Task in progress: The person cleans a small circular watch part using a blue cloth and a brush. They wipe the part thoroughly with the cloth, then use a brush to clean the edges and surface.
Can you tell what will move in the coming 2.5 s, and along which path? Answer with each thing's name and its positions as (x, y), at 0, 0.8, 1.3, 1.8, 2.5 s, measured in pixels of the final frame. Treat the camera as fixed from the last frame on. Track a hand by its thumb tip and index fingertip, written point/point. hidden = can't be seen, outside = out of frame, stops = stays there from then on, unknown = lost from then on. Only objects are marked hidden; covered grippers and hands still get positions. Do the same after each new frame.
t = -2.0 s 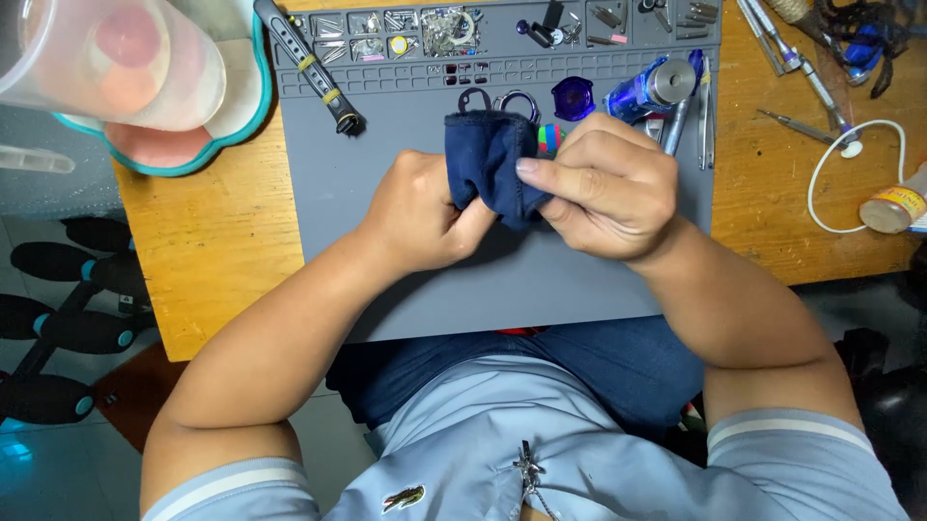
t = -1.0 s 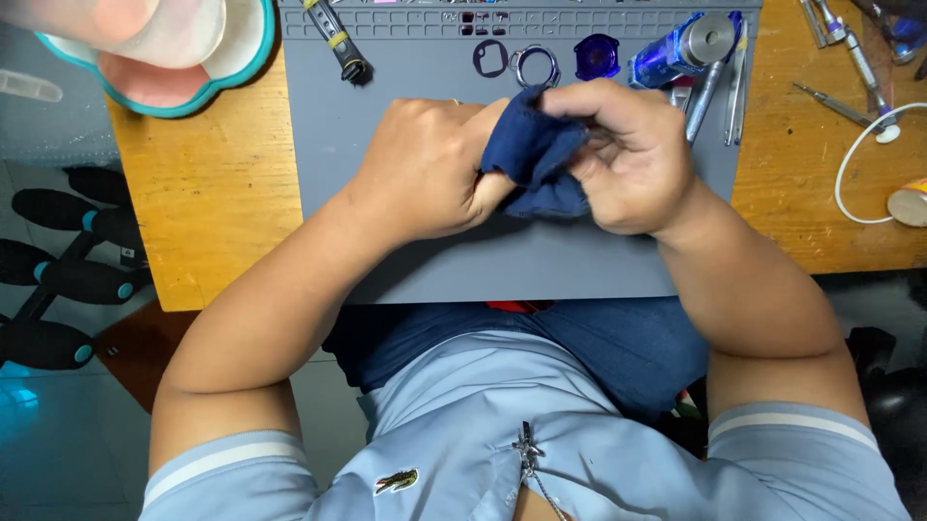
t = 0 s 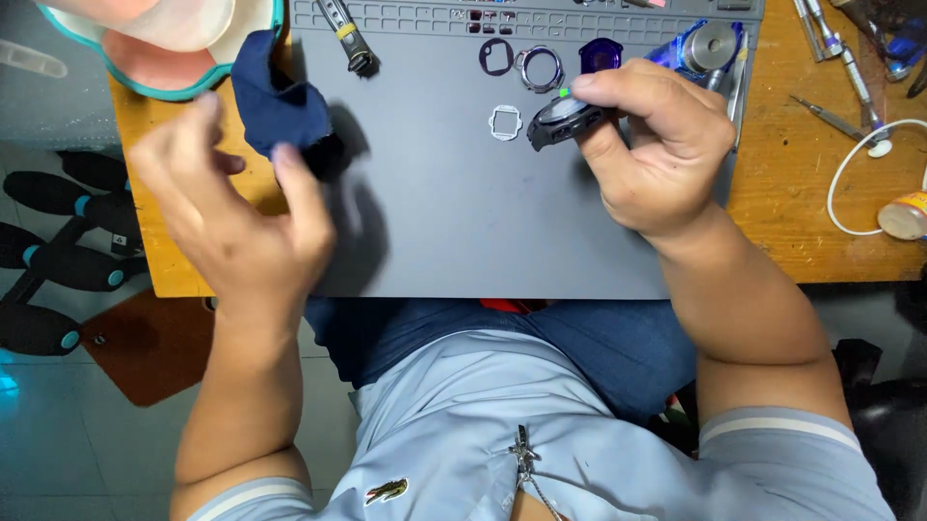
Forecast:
round black watch case: (568, 120) (536, 94) (525, 99) (523, 94) (521, 152)
left hand: (273, 149)/(209, 100) (533, 134)/(530, 45) (531, 133)/(523, 59) (526, 135)/(520, 54) (525, 179)/(514, 125)
right hand: (579, 103)/(580, 88) (550, 99)/(550, 40) (559, 97)/(554, 30) (550, 105)/(559, 31) (586, 77)/(603, 41)

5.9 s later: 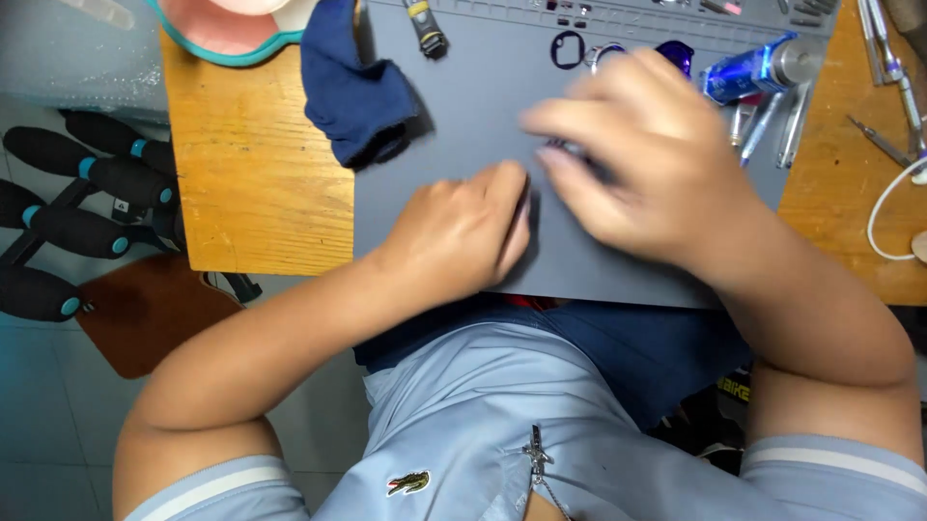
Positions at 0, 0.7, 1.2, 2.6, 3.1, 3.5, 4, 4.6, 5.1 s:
blue cloth: (355, 94) (601, 137) (660, 44) (614, 182) (604, 177) (607, 166) (606, 153) (617, 164) (610, 164)
left hand: (521, 203)/(505, 197) (578, 225)/(565, 210) (680, 149)/(661, 137) (636, 120)/(673, 88) (636, 118)/(652, 116) (624, 117)/(638, 115) (624, 80)/(639, 70) (655, 123)/(642, 110) (643, 126)/(644, 112)
right hand: (555, 140)/(539, 132) (629, 130)/(685, 140) (742, 157)/(693, 153) (688, 106)/(658, 119) (672, 117)/(660, 136) (678, 115)/(660, 123) (687, 115)/(670, 120) (717, 85)/(692, 87) (668, 93)/(657, 81)

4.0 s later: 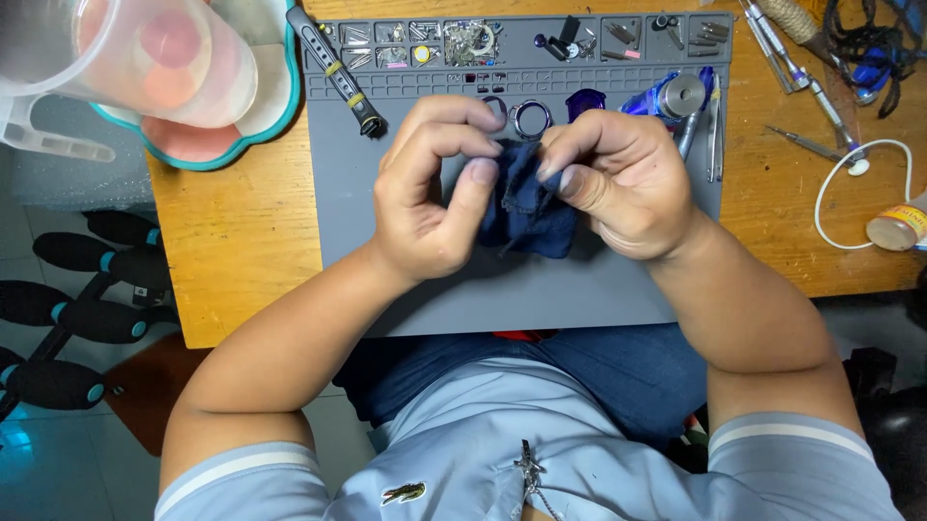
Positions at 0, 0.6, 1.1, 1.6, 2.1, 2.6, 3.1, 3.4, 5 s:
blue cloth: (527, 203) (532, 210) (535, 210) (537, 211) (539, 212) (539, 212) (544, 214) (527, 209) (519, 180)
left hand: (482, 163)/(495, 152) (517, 191)/(507, 182) (517, 191)/(515, 180) (519, 187)/(518, 174) (514, 180)/(522, 168) (507, 166)/(526, 146) (521, 171)/(532, 146) (494, 169)/(515, 151) (486, 143)/(488, 138)
right hand: (559, 174)/(552, 177) (563, 153)/(553, 153) (543, 157)/(535, 147) (553, 162)/(540, 171) (543, 169)/(541, 175) (541, 152)/(529, 150) (535, 161)/(543, 161) (529, 155)/(523, 162) unknown

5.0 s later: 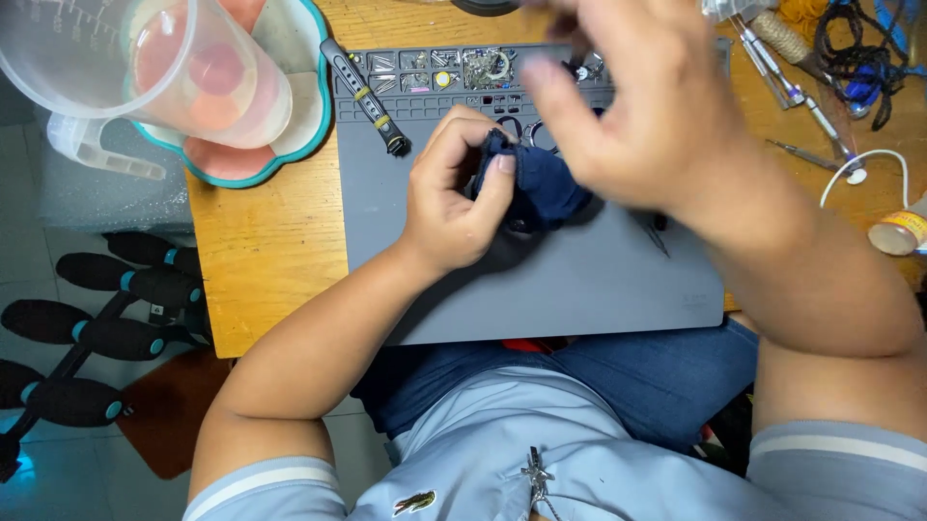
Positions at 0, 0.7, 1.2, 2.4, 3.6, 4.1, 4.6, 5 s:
blue cloth: (536, 185) (552, 198) (550, 197) (546, 203) (550, 210) (555, 204) (540, 213) (533, 215)
left hand: (504, 154)/(505, 150) (548, 182)/(544, 174) (545, 179)/(541, 174) (539, 172)/(538, 168) (543, 185)/(537, 184) (540, 176)/(542, 172) (542, 182)/(533, 181) (532, 176)/(531, 186)

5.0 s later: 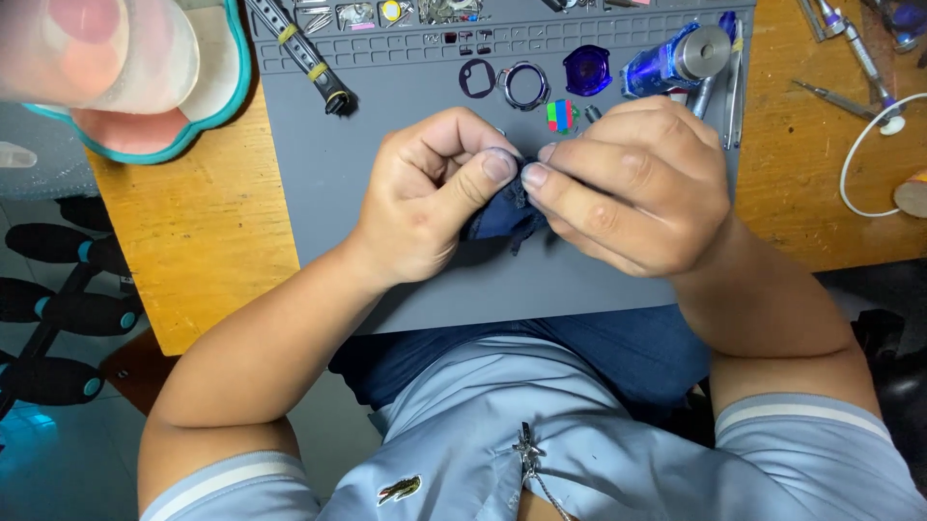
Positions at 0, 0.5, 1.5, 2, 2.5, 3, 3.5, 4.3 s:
blue cloth: (507, 207) (516, 196) (296, 156) (317, 187) stops
round black watch case: hidden hidden (495, 176) (496, 165) (495, 161) (500, 173) (483, 126) (486, 123)
tiny dark purple watch button: hidden hidden (530, 125) (516, 132) (515, 128) (510, 128) (501, 143) (503, 152)
left hand: (504, 159)/(504, 168) (510, 145)/(516, 152) (419, 172)/(390, 161) (501, 180)/(465, 171) (502, 188)/(478, 154) (509, 198)/(485, 168) (498, 167)/(492, 89) (498, 162)/(488, 86)
right hand: (547, 193)/(532, 171) (532, 154)/(526, 130) (537, 119)/(532, 119) (523, 124)/(529, 131) (516, 126)/(528, 129) (514, 120)/(524, 124) (510, 137)/(516, 128) (512, 138)/(520, 147)

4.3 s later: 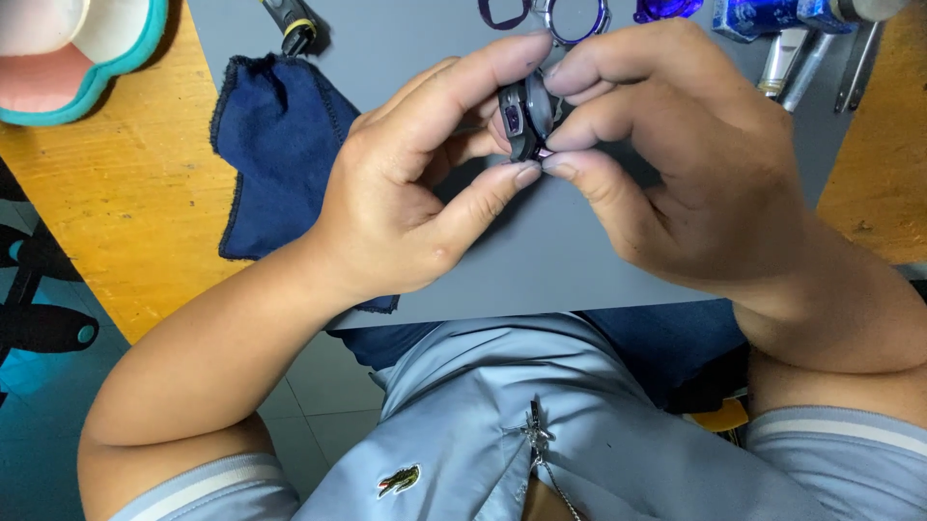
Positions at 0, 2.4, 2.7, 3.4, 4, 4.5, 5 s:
round black watch case: (524, 119) (535, 214) (544, 230) (536, 190) (562, 139) (678, 153) outside
pink-bristled brush with black handle: (778, 68) (778, 68) (778, 68) (778, 68) (774, 91) (769, 101) (798, 203)
left hand: (535, 165)/(529, 44) (509, 224)/(561, 130) (521, 241)/(552, 195) (498, 196)/(544, 147) (504, 157)/(503, 138) (623, 178)/(623, 68) (518, 16)/outside

